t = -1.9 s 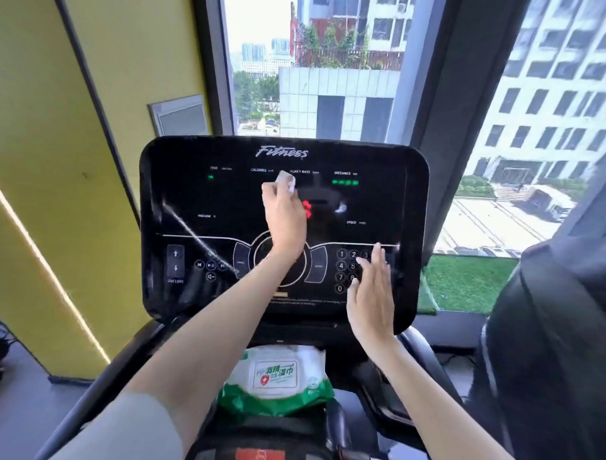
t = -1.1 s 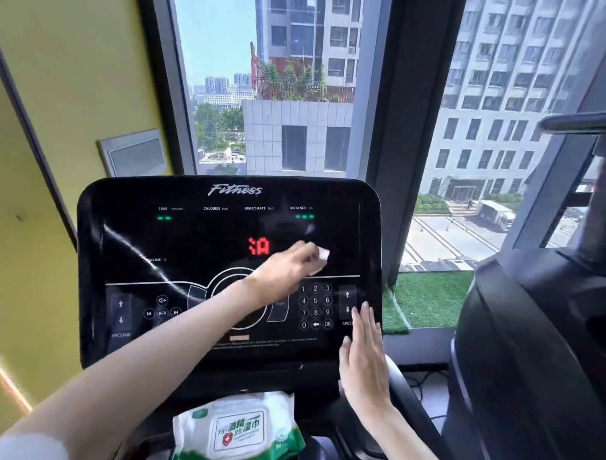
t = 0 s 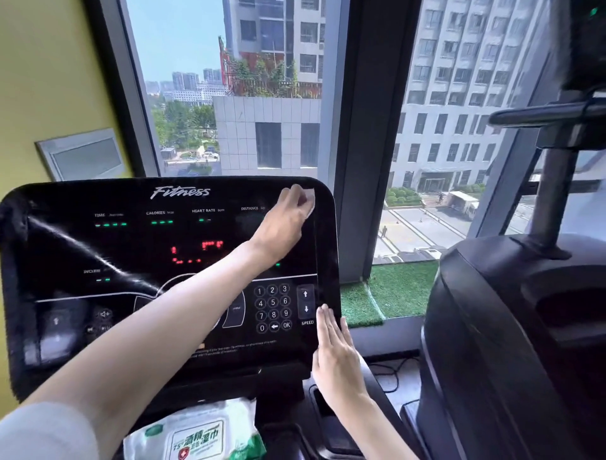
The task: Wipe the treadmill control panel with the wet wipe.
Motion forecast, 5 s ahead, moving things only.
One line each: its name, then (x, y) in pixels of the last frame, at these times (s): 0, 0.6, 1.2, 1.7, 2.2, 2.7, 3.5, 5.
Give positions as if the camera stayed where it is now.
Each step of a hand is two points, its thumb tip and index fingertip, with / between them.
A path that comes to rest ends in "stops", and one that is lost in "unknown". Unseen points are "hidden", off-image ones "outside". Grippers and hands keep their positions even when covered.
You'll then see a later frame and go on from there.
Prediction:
white wet wipe: (309, 199) (318, 307) (246, 350) (136, 299) (154, 276) (119, 307) (216, 282) (131, 269)
left hand: (278, 223)/(305, 203) (294, 324)/(317, 309) (225, 364)/(245, 357) (105, 325)/(138, 303) (113, 311)/(160, 278) (88, 340)/(126, 306) (221, 298)/(228, 279) (113, 300)/(133, 261)
right hand: (323, 366)/(321, 314) (336, 356)/(340, 310) (278, 367)/(275, 318) (199, 341)/(183, 295) (213, 319)/(194, 273) (210, 356)/(185, 308) (261, 365)/(247, 311) (243, 385)/(231, 337)

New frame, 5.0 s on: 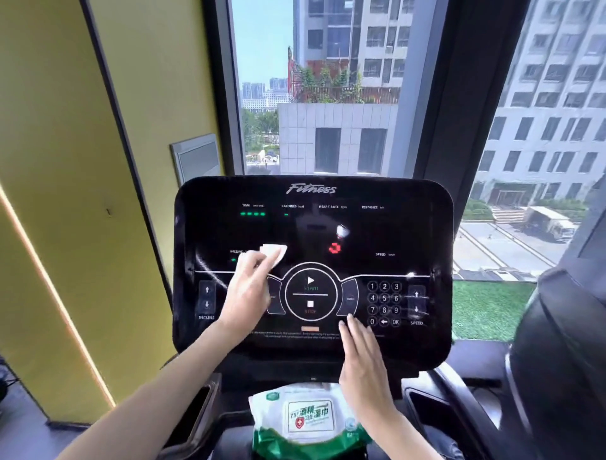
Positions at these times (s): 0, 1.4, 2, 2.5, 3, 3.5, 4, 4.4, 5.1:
white wet wipe: (273, 253) (363, 225) (379, 306) (258, 330) (202, 319) (321, 301) (367, 320) (389, 341) (438, 342)
left hand: (256, 277)/(277, 247) (345, 257)/(367, 227) (348, 312)/(377, 315) (227, 349)/(254, 340) (199, 341)/(202, 322) (319, 327)/(328, 312) (338, 334)/(362, 322) (354, 345)/(383, 343) (409, 342)/(431, 346)
right hand: (354, 373)/(344, 326) (387, 382)/(378, 330) (379, 391)/(373, 358) (382, 381)/(371, 357) (385, 377)/(373, 354) (387, 374)/(374, 351) (391, 378)/(376, 353) (415, 389)/(402, 360) (433, 395)/(425, 379)

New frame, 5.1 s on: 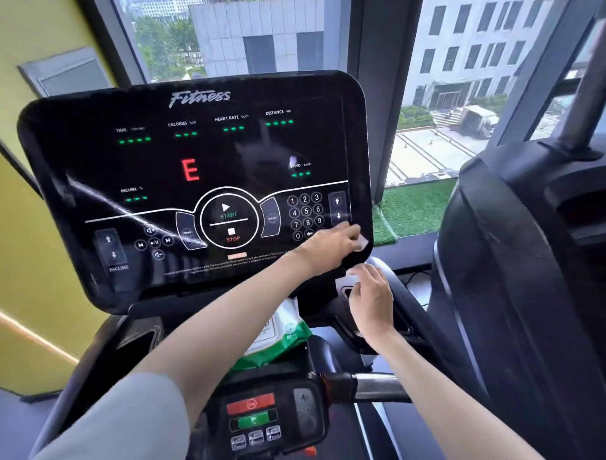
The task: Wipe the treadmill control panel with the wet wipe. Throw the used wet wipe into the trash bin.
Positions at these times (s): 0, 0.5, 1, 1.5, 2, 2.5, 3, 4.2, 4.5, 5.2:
white wet wipe: (360, 242) (171, 155) (238, 205) (115, 163) (219, 165) (310, 168) (199, 166) hidden hidden hidden
left hand: (334, 247)/(355, 246) (158, 182)/(176, 159) (213, 225)/(238, 208) (133, 189)/(118, 165) (212, 177)/(212, 162) (290, 198)/(307, 176) (195, 199)/(198, 174) unknown
right hand: (357, 287)/(350, 276) (306, 268)/(291, 255) (268, 263)/(252, 251) (299, 246)/(285, 234) (334, 243)/(320, 230) (338, 248)/(325, 234) (339, 271)/(328, 269) unknown

